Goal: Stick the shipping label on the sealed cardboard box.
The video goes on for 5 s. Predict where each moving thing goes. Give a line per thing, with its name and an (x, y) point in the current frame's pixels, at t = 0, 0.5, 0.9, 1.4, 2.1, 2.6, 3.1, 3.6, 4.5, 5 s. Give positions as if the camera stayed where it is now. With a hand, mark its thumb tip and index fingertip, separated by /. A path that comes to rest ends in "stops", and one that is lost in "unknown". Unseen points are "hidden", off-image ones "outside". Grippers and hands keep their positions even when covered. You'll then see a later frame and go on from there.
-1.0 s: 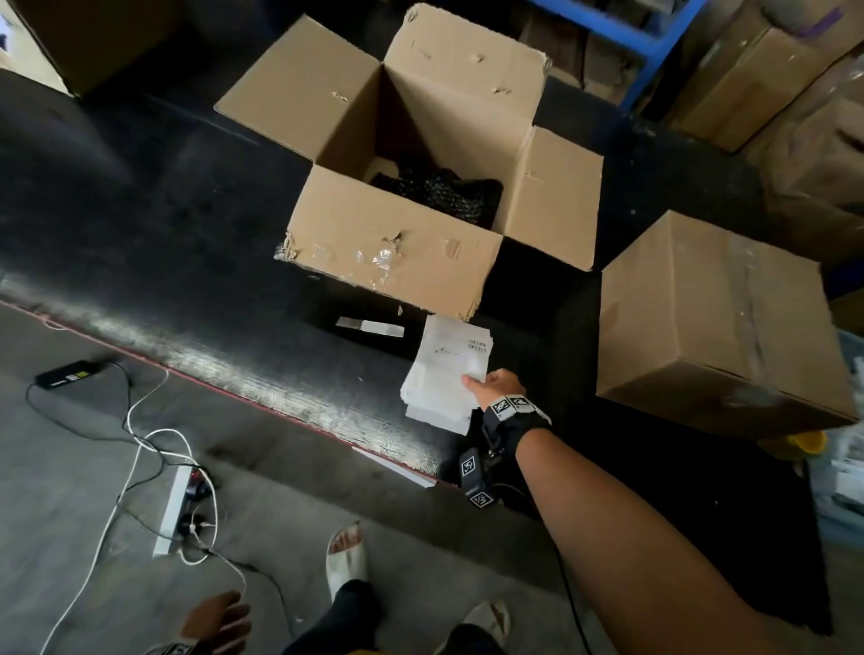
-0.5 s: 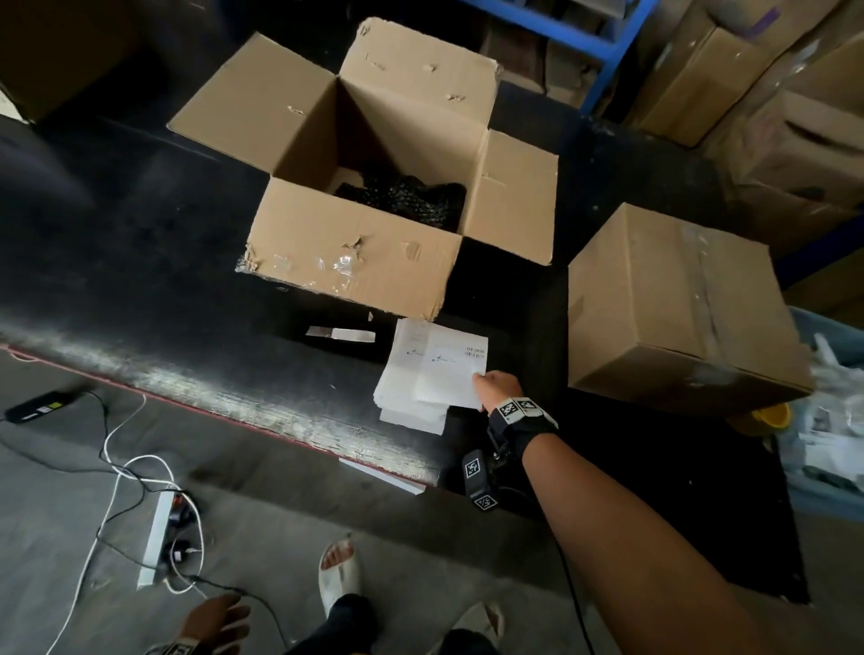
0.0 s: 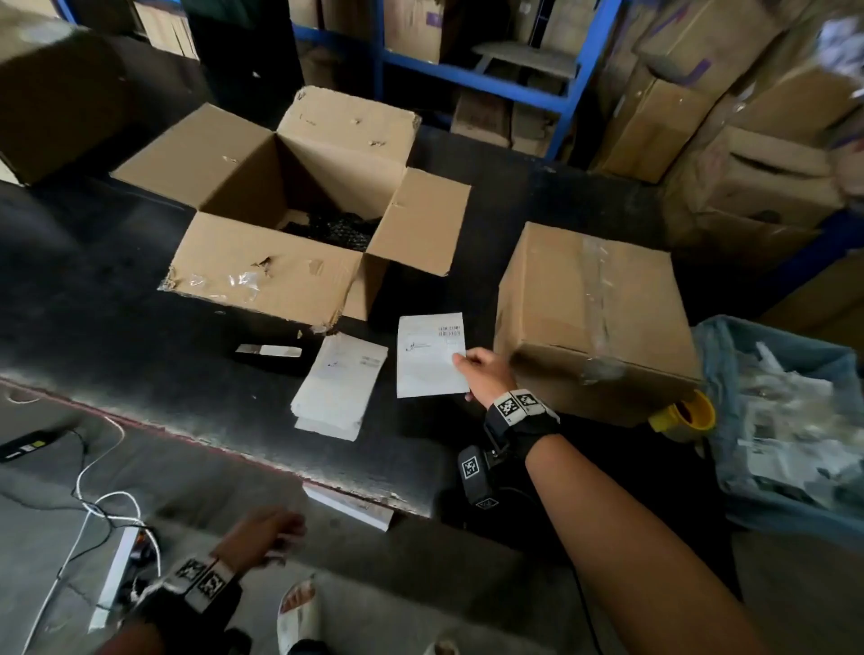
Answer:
white shipping label: (431, 355) (562, 301) (583, 242) (572, 227) (576, 233) (572, 233) (568, 237) (569, 235) (566, 226) (561, 232)
left hand: (295, 514)/(303, 526) (540, 312)/(530, 295) (559, 255)/(551, 232) (549, 237)/(538, 216) (551, 246)/(539, 226) (547, 245)/(535, 224) (544, 246)/(531, 226) (546, 249)/(516, 220) (552, 235)/(554, 242) (535, 234)/(537, 239)
right hand: (456, 356)/(454, 365) (591, 313)/(583, 319) (615, 294)/(612, 300) (601, 277)/(596, 277) (612, 273)/(607, 272) (604, 276)/(602, 273) (600, 274)/(597, 272) (603, 259)/(601, 260) (553, 243)/(553, 248) (594, 229)/(600, 219)

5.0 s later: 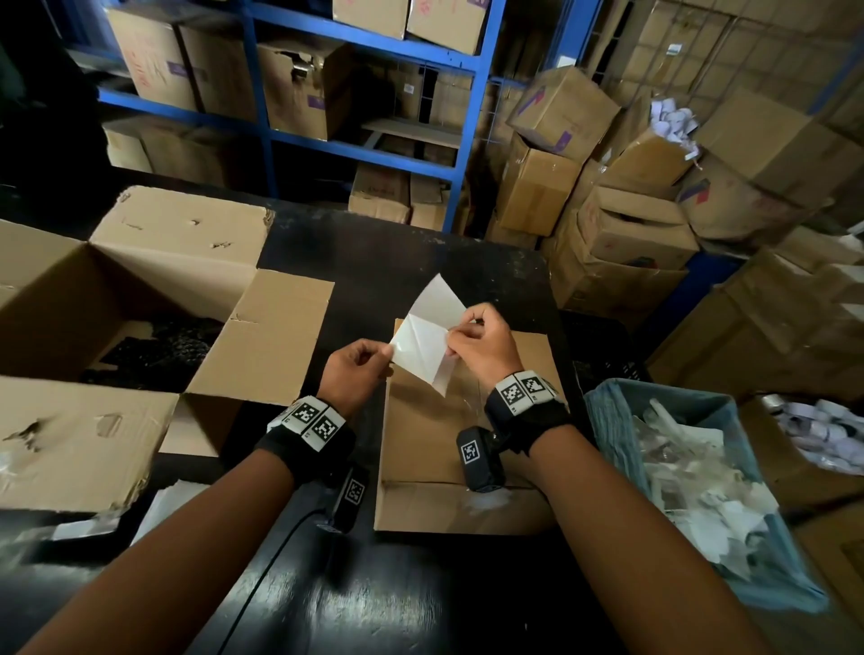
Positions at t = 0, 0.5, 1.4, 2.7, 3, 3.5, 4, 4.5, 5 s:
white shipping label: (417, 343) (416, 337) (395, 385) (513, 617) (497, 534) (441, 398) (430, 389) stops
white label backing paper: (439, 321) (449, 313) (610, 324) (484, 608) stops
left hand: (389, 347)/(391, 354) (383, 344)/(385, 352) (343, 392)/(347, 398) outside (496, 616)/(482, 577) (404, 382)/(402, 385) (401, 371)/(396, 376) (405, 378)/(399, 375) (406, 379)/(399, 374)
right hand: (451, 337)/(456, 324) (466, 321)/(467, 318) (659, 344)/(656, 343) (513, 551)/(508, 540) (526, 492)/(524, 490) (481, 386)/(477, 382) (458, 390)/(462, 375) (459, 396)/(462, 383) (462, 386)/(456, 374)

